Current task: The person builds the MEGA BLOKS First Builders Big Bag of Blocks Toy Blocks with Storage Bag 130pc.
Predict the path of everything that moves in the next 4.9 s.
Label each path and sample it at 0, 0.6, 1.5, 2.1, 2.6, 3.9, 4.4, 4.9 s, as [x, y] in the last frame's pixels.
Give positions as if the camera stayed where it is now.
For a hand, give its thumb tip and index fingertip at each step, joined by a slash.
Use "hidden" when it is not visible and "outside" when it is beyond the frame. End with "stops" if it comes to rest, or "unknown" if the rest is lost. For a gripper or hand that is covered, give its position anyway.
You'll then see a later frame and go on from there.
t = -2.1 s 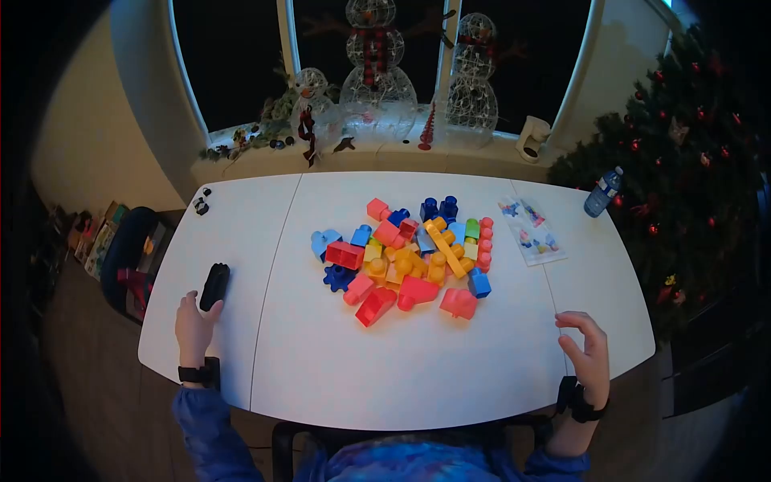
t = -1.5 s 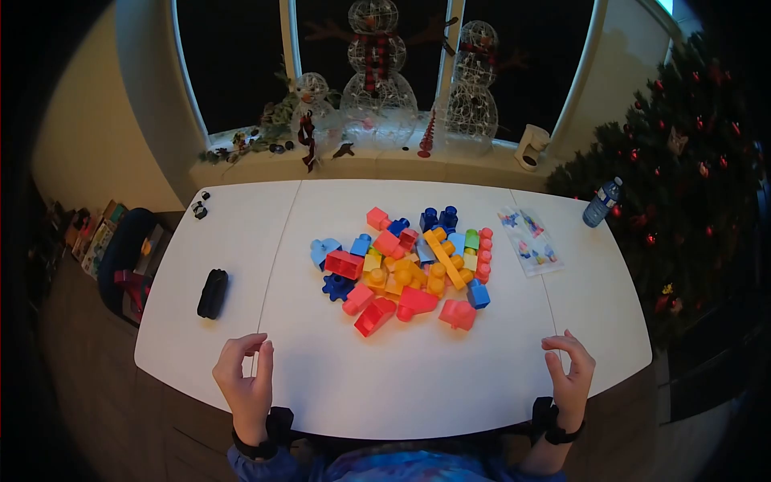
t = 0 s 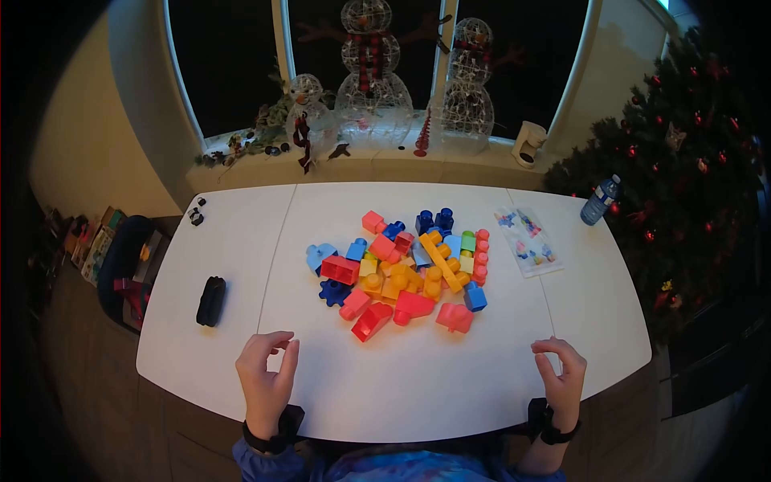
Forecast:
pink single-stud block: [354, 304] [356, 302] [391, 363] stops
pink single-stud block: [383, 248] [383, 248] [383, 248] [383, 248] [379, 243] [410, 363] stops
left hand: [293, 343]/[287, 337] [353, 316]/[343, 294] [386, 376]/[397, 355] [389, 371]/[387, 358] [390, 369]/[387, 359] [392, 373]/[390, 347] [382, 365]/[373, 341] [371, 362]/[363, 343]
right hand: [536, 354]/[539, 347] [527, 357]/[529, 350] [516, 367]/[518, 356] [446, 257]/[445, 231] [378, 256]/[385, 232] [409, 376]/[405, 349] [386, 223]/[394, 205] [373, 224]/[376, 215]

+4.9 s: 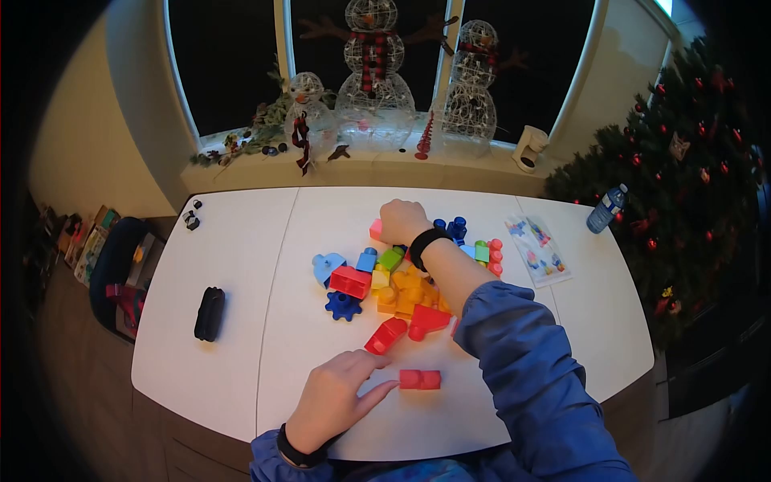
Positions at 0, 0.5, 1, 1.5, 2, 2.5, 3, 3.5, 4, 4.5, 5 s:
pink single-stud block: [377, 229] [483, 325] [450, 378] stops
pink single-stud block: [416, 253] [416, 253] [416, 253] [416, 253] [448, 278] [495, 315] [495, 372] [469, 377] stops
red sloped block: [385, 335] [385, 335] [385, 335] [385, 335] [385, 335] [385, 335] [385, 335] [385, 335] [387, 337] [409, 344] [430, 385]
left hand: [392, 384]/[383, 365] [416, 396]/[409, 361] [422, 393]/[420, 374] [421, 389]/[412, 359] [399, 383]/[393, 360] [402, 385]/[395, 361] [413, 398]/[411, 368] [411, 395]/[412, 373] [403, 361]/[383, 334] [400, 359]/[406, 336] [430, 416]/[426, 379]
right hand: [383, 232]/[386, 222] [481, 340]/[481, 315] [447, 389]/[444, 373] [456, 328]/[457, 291] [412, 254]/[409, 252] [495, 337]/[493, 302] [495, 389]/[494, 365] [466, 389]/[467, 370] [476, 389]/[482, 360] [468, 385]/[468, 361] [447, 389]/[448, 371]

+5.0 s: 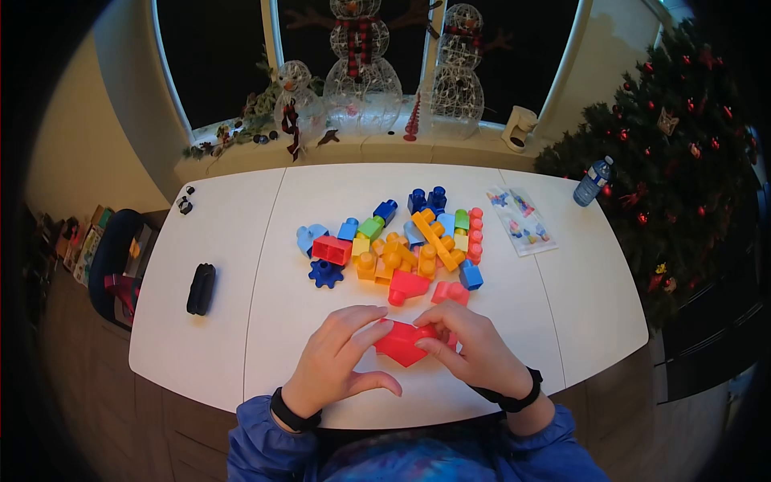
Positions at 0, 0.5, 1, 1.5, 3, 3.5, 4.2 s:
red sloped block: [404, 342] [371, 368] [373, 364] [379, 360] stops
red two-stud block: [331, 249] [331, 249] [331, 249] [331, 249] [379, 303] [425, 355] [415, 355]
left hand: [404, 373]/[395, 331] [367, 380]/[366, 362] [372, 378]/[365, 346] [387, 372]/[391, 332] [369, 321]/[362, 290] [394, 371]/[387, 313] [393, 369]/[389, 321]
right hand: [419, 344]/[420, 326] [418, 361]/[419, 341] [446, 352]/[451, 335] [436, 356]/[433, 333] [431, 326]/[430, 291] [443, 364]/[444, 344] [429, 344]/[442, 316]

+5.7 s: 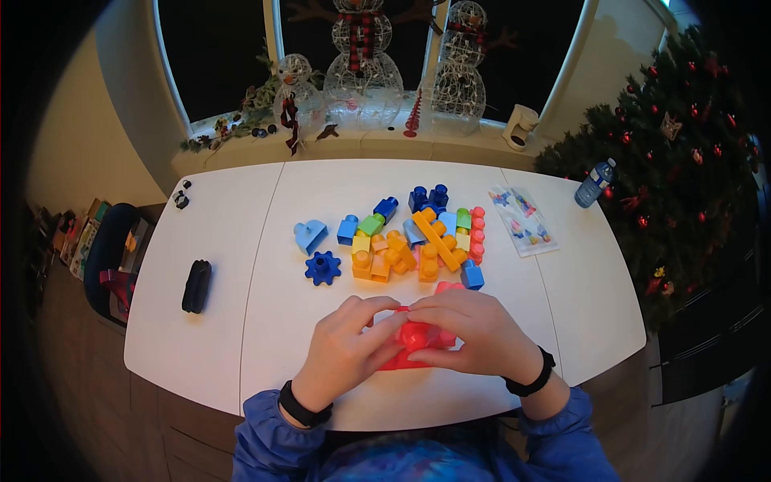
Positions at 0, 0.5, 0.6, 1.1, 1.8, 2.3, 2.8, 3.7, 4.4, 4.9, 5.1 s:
red sloped block: [416, 334] [469, 356] [466, 358] [454, 356] stops
long yellow four-stud block: [438, 240] [438, 240] [438, 240] [438, 240] [438, 240] [438, 240] [438, 240] [438, 240] [432, 238] [427, 294] [416, 326]
left hand: [394, 343]/[404, 318] [394, 371]/[385, 315] [391, 374]/[384, 321] [389, 375]/[385, 324] [390, 370]/[397, 328] [367, 352]/[358, 315] [353, 346]/[346, 322] [355, 347]/[348, 327] [360, 348]/[352, 327] [370, 341]/[364, 306] [382, 343]/[384, 313]
right hand: [417, 353]/[414, 318] [474, 367]/[471, 346] [468, 371]/[466, 354] [452, 371]/[451, 332] [441, 368]/[432, 326] [458, 346]/[459, 309] [468, 309]/[472, 285] [458, 261]/[461, 242] [450, 264]/[459, 256] [469, 309]/[467, 286] [459, 337]/[452, 317]

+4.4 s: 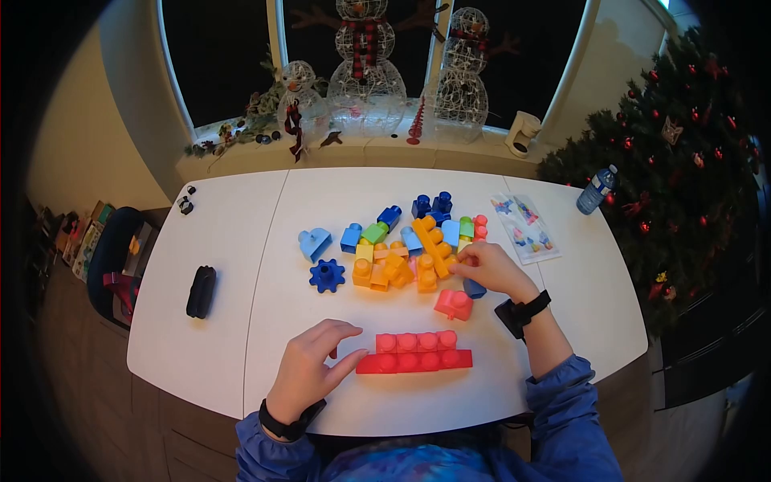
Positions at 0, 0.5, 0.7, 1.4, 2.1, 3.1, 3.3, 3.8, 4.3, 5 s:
long yellow four-stud block: [435, 247] [429, 303] [419, 334] [419, 339] stops
long pink four-stud block: [479, 230] [479, 230] [479, 230] [479, 230] [484, 237] [419, 363] stops
left hand: [363, 355]/[356, 333] [373, 348]/[368, 313] [385, 350]/[387, 320] [385, 350]/[389, 332] [378, 354]/[372, 324] [385, 373]/[387, 356] [384, 372]/[387, 357] [387, 376]/[384, 342] [386, 374]/[381, 332] [359, 276]/[361, 264]
right hand: [453, 272]/[462, 264] [471, 316]/[469, 294] [461, 344]/[454, 324] [458, 347]/[448, 328] [477, 258]/[488, 252] [458, 370]/[456, 356] [457, 369]/[457, 357] [455, 372]/[455, 348] [447, 371]/[443, 327] [448, 369]/[444, 329]

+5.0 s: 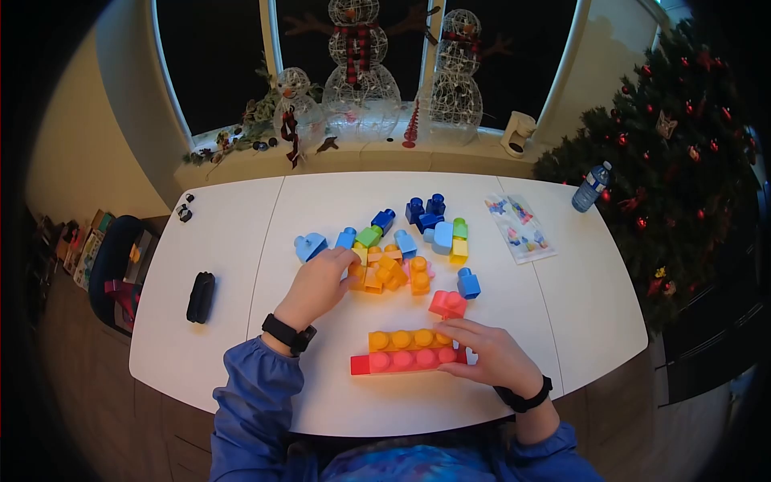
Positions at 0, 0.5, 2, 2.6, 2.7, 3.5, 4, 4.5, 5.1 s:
yellow single-stud block: [357, 276] [372, 325] [380, 336] stops
yellow two-stud block: [419, 276] [419, 276] [418, 299] [403, 349] stops
yellow two-stud block: [390, 274] [390, 274] [390, 274] [390, 274] [390, 274] [399, 271] [427, 348] stops
left hand: [354, 279]/[355, 267] [368, 337]/[370, 313] [383, 378]/[376, 326] stops
right hand: [443, 369]/[437, 329] [442, 368]/[436, 327] [424, 317]/[418, 278] [405, 371]/[397, 335] [411, 367]/[398, 328] [401, 283]/[390, 251] [434, 351]/[419, 325] [425, 367]/[416, 322] [402, 289]/[404, 267]

